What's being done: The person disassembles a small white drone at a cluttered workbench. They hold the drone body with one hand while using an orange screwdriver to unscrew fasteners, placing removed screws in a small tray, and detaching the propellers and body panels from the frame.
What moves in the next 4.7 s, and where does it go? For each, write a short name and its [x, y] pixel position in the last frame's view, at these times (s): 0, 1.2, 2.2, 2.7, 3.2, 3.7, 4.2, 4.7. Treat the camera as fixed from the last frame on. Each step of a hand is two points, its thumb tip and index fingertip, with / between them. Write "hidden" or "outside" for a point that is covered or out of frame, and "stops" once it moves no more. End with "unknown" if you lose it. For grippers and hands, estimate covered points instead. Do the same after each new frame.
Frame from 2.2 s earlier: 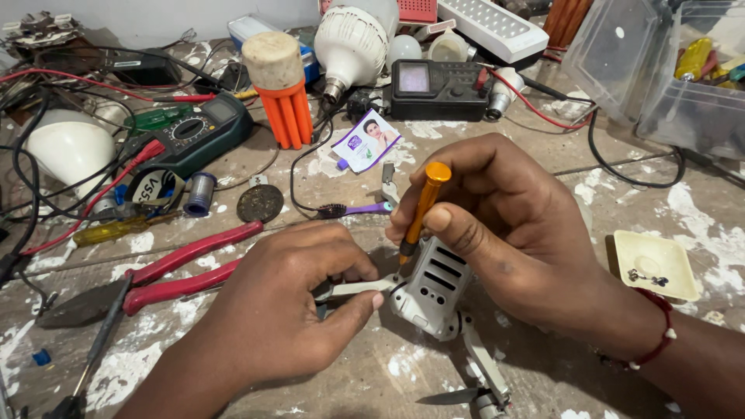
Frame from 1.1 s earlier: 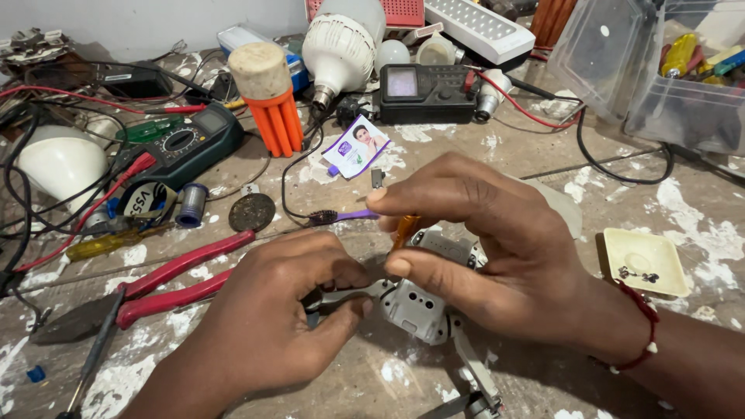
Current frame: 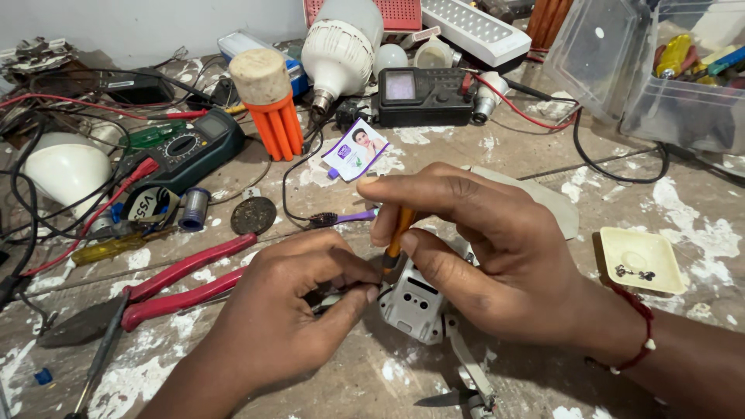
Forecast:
small white drone: [419, 293] [427, 280] stops
orange precision screwdriver: [399, 230] [459, 152] [419, 248] [538, 149] [654, 253] [688, 215] [494, 151] [517, 175]
left hand: [365, 298]/[377, 286] [356, 262]/[357, 267] [336, 266]/[350, 257] [366, 281]/[373, 251] [347, 293]/[349, 257] [347, 285]/[350, 255] [363, 295]/[372, 258] [368, 308]/[372, 273]
right hand: [416, 247]/[369, 190] [468, 138]/[458, 76] [377, 268]/[375, 246] [491, 187]/[489, 185] [624, 270]/[617, 254] [648, 228]/[640, 217] [507, 140]/[483, 155] [511, 176]/[497, 179]

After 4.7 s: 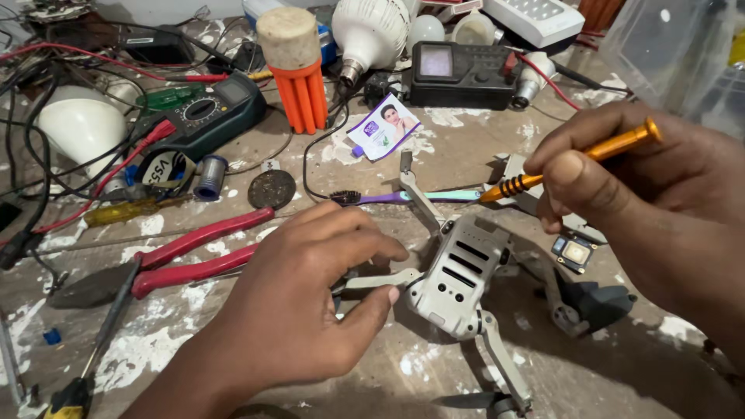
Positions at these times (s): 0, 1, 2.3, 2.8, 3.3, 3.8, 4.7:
small white drone: [460, 274] [459, 280] [466, 283] [462, 287] [459, 287] [466, 279] [478, 281]
orange precision screwdriver: [565, 166] [552, 221] [549, 235] [514, 213] [501, 230] [526, 195] [581, 216]
left hand: [387, 297]/[394, 260] [384, 301]/[380, 277] [395, 311]/[393, 289] [388, 310]/[389, 291] [386, 310]/[379, 288] [388, 305]/[384, 286] [396, 307]/[398, 285]
right hand: [560, 168]/[539, 170] [541, 225]/[529, 217] [524, 249]/[513, 239] [511, 215]/[497, 216] [503, 229]/[487, 234] [526, 195]/[495, 194] [574, 220]/[549, 213]

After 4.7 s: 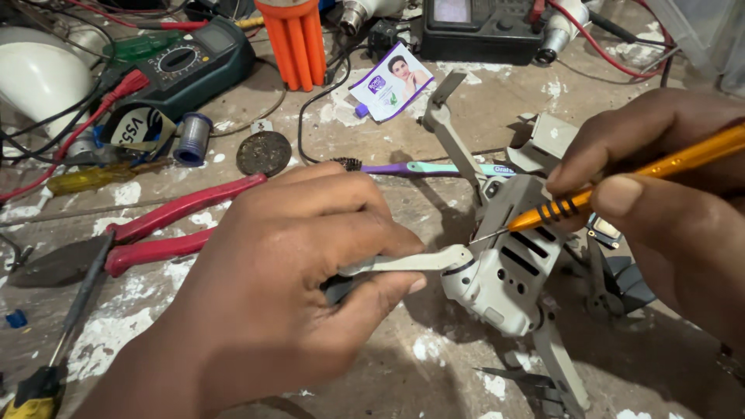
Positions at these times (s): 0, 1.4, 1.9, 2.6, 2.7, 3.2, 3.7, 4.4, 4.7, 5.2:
small white drone: [510, 258] [568, 193] [581, 196] [566, 211] [561, 212] [552, 225] [544, 231] [550, 234] [543, 232] [517, 244]
orange precision screwdriver: [623, 184] [687, 181] [691, 175] [670, 162] [666, 160] [642, 153] [619, 156] [626, 161] [621, 166] [582, 177]
left hand: [410, 287]/[412, 262] [376, 244]/[419, 214] [396, 247]/[423, 239] [407, 269]/[427, 243] [404, 274]/[430, 247] [424, 292]/[436, 251] [449, 296]/[428, 252] [448, 299]/[435, 257] [455, 317]/[439, 250] [442, 312]/[418, 296]
right hand: [615, 188]/[581, 181] [601, 233]/[670, 101] [616, 219]/[661, 96] [602, 202]/[610, 100] [603, 199]/[598, 103] [599, 177]/[565, 117] [570, 173]/[548, 127] [569, 175]/[555, 132] [567, 185]/[555, 129] [525, 206]/[515, 136]

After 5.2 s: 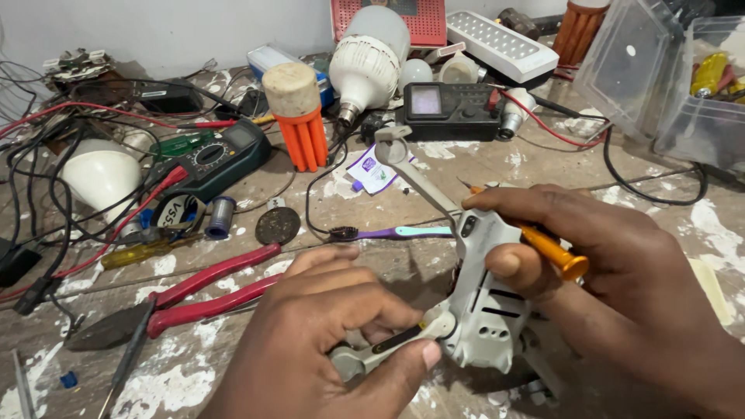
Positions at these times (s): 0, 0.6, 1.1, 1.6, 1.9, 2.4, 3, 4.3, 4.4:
small white drone: [487, 293] [492, 301] [494, 294] [484, 303] [482, 305] [479, 308] [481, 308] [489, 314] [490, 314]
orange precision screwdriver: [533, 235] [527, 237] [531, 232] [516, 243] [519, 248] [511, 255] [512, 271] stops
left hand: [427, 356]/[408, 343] [433, 362]/[414, 358] [431, 352]/[418, 346] [428, 357]/[412, 356] [428, 358]/[412, 366] [425, 354]/[413, 365] [420, 363]/[406, 377] [439, 376]/[411, 390] [437, 382]/[410, 393]
right hand: [491, 261]/[479, 203] [491, 256]/[472, 219] [494, 246]/[482, 214] [482, 268]/[467, 215] [472, 273]/[464, 209] [466, 296]/[476, 221] [469, 323]/[478, 233] stops

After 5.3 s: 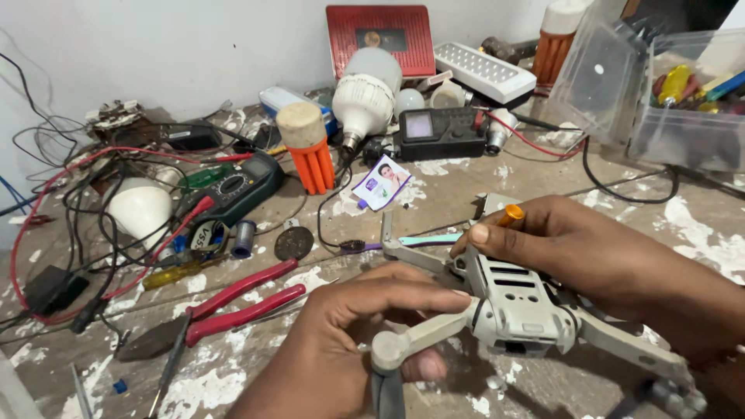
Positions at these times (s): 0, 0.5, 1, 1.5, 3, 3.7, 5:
small white drone: [514, 300] [515, 344] [541, 362] [541, 360] [384, 267] [386, 269] [379, 274]
orange precision screwdriver: [503, 221] [488, 253] [510, 263] [506, 257] [496, 282] [491, 293] [471, 281]
left hand: [446, 368]/[462, 308] [489, 382]/[470, 339] [488, 344]/[468, 362] [485, 336]/[478, 351] [366, 266]/[352, 281] [374, 273]/[359, 278] [367, 278]/[353, 285]
right hand: [478, 232]/[472, 258] [469, 285]/[455, 297] [484, 288]/[478, 277] [488, 284]/[481, 285] [477, 306]/[465, 272] [468, 322]/[454, 291] [459, 318]/[466, 220]

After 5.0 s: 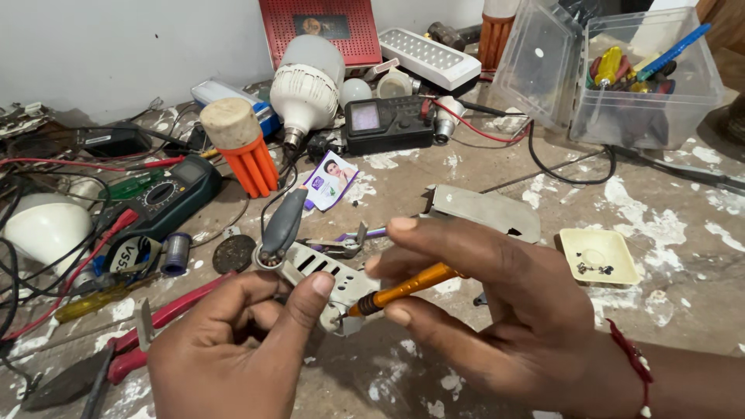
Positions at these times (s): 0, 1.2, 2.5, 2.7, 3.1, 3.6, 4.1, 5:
orange precision screwdriver: [413, 285] [401, 294] [406, 289] [413, 296] [409, 315] [407, 323] [406, 323] [385, 326]
left hand: [315, 286]/[301, 294] [317, 273]/[305, 286] [323, 271]/[306, 291] [330, 272]/[309, 302] [335, 273]/[309, 298] [332, 281]/[309, 308] [333, 274]/[309, 306] [323, 278]/[306, 307]
right hand: [405, 325]/[402, 221] [425, 334]/[407, 242] [428, 283]/[413, 238] [422, 305]/[413, 259] [413, 310]/[385, 270] [415, 317]/[386, 276] [417, 324]/[383, 273] [399, 348]/[364, 284]

